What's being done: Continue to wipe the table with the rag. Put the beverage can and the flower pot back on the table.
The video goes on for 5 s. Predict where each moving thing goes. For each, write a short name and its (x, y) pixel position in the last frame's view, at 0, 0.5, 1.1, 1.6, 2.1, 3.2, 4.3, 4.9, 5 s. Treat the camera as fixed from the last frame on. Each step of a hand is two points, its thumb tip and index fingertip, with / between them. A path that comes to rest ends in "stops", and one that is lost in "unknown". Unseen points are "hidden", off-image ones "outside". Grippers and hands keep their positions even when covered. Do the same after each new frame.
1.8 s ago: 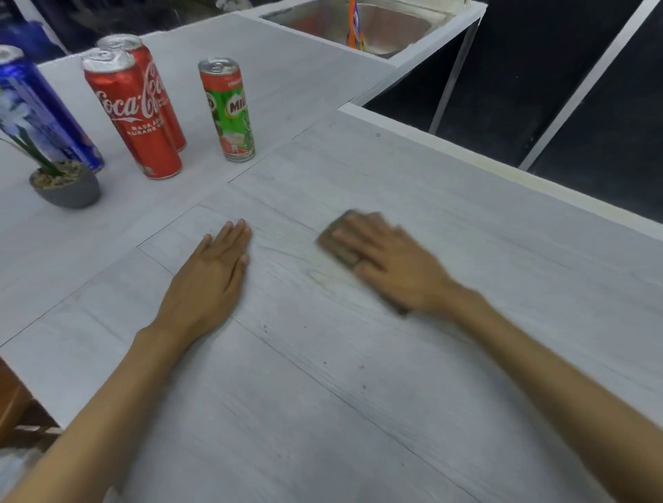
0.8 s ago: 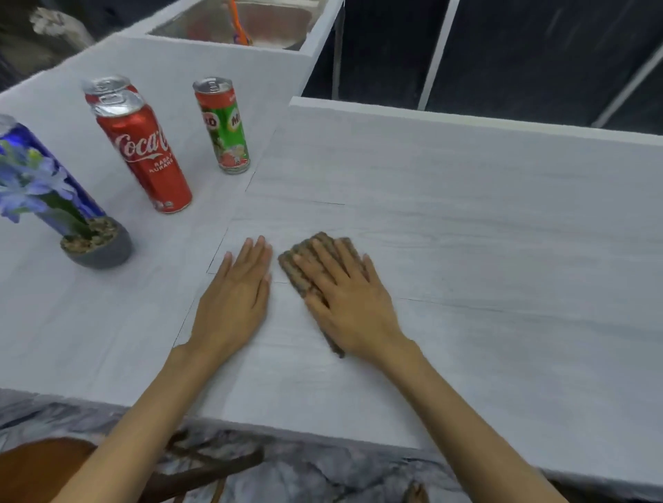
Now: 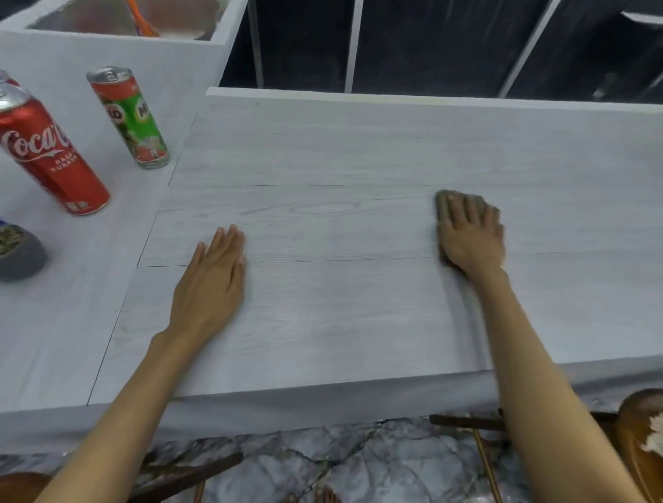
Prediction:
brown patterned rag: (461, 226) (449, 237) (300, 263) (130, 320) (123, 321) stops
red Coca-Cola can with dented top: (47, 152) (47, 152) (47, 152) (47, 152) (47, 152) (122, 143) (447, 88) (414, 89) (412, 90)
red Coca-Cola can: (6, 79) (6, 79) (6, 79) (6, 79) (6, 79) (30, 130) (391, 85) (384, 75) (381, 74)
left hand: (240, 256)/(238, 226) (222, 266)/(219, 235) (109, 309)/(105, 269) (51, 320)/(75, 271) outside (15, 123)/(40, 84) (396, 71)/(410, 54) (395, 71)/(384, 32) (393, 71)/(382, 32)
right hand: (449, 213)/(453, 191) (425, 226)/(432, 199) (271, 254)/(278, 219) (62, 329)/(106, 272) (37, 161)/(11, 155) (54, 122)/(110, 89) (446, 61)/(469, 44) (417, 66)/(434, 48) (415, 67)/(432, 48)

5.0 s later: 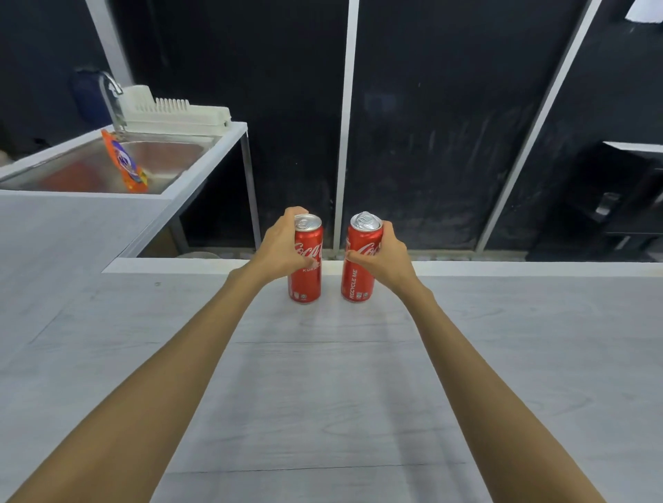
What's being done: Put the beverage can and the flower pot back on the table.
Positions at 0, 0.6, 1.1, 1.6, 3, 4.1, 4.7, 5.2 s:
green Milo can: outside outside outside outside (219, 254) (219, 259) stops
blue Pepsi can: outside outside outside outside (91, 274) (154, 254) (161, 252) (161, 252)
left hand: (318, 258)/(305, 214) (274, 282)/(252, 219) outside outside (119, 243)/(115, 217) (160, 274)/(139, 240) outside unknown
right hand: (346, 253)/(371, 226) (355, 315)/(372, 304) outside outside (190, 250)/(233, 226) (196, 279)/(238, 252) outside outside

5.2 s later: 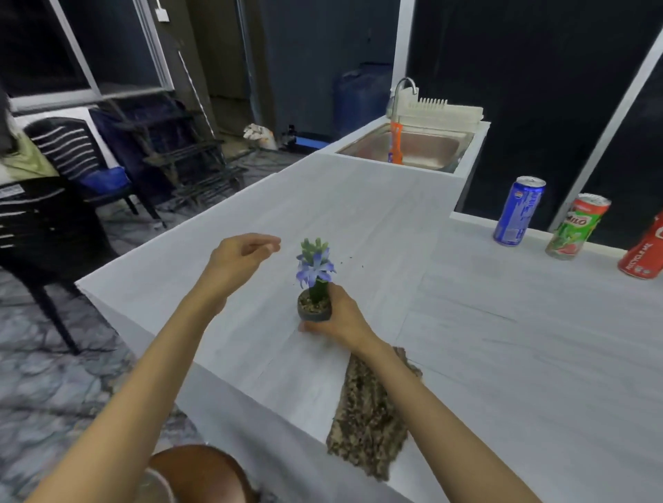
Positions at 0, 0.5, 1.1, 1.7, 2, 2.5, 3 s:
brown patterned rag: (370, 415) (370, 415) (370, 415) (370, 415) (370, 415) (370, 409) (253, 415)
small gray pot with blue flower: (315, 306) (416, 265) (466, 222) stops
left hand: (272, 243)/(283, 239) (385, 289)/(381, 270) (425, 251)/(419, 236) (419, 251)/(418, 240) (381, 282)/(383, 268) (368, 368)/(363, 342) (216, 404)/(232, 386)
right hand: (297, 324)/(311, 287) (405, 271)/(426, 252) (453, 225)/(473, 214) (458, 239)/(484, 230) (423, 267)/(424, 255) (379, 372)/(390, 364) (253, 416)/(248, 394)

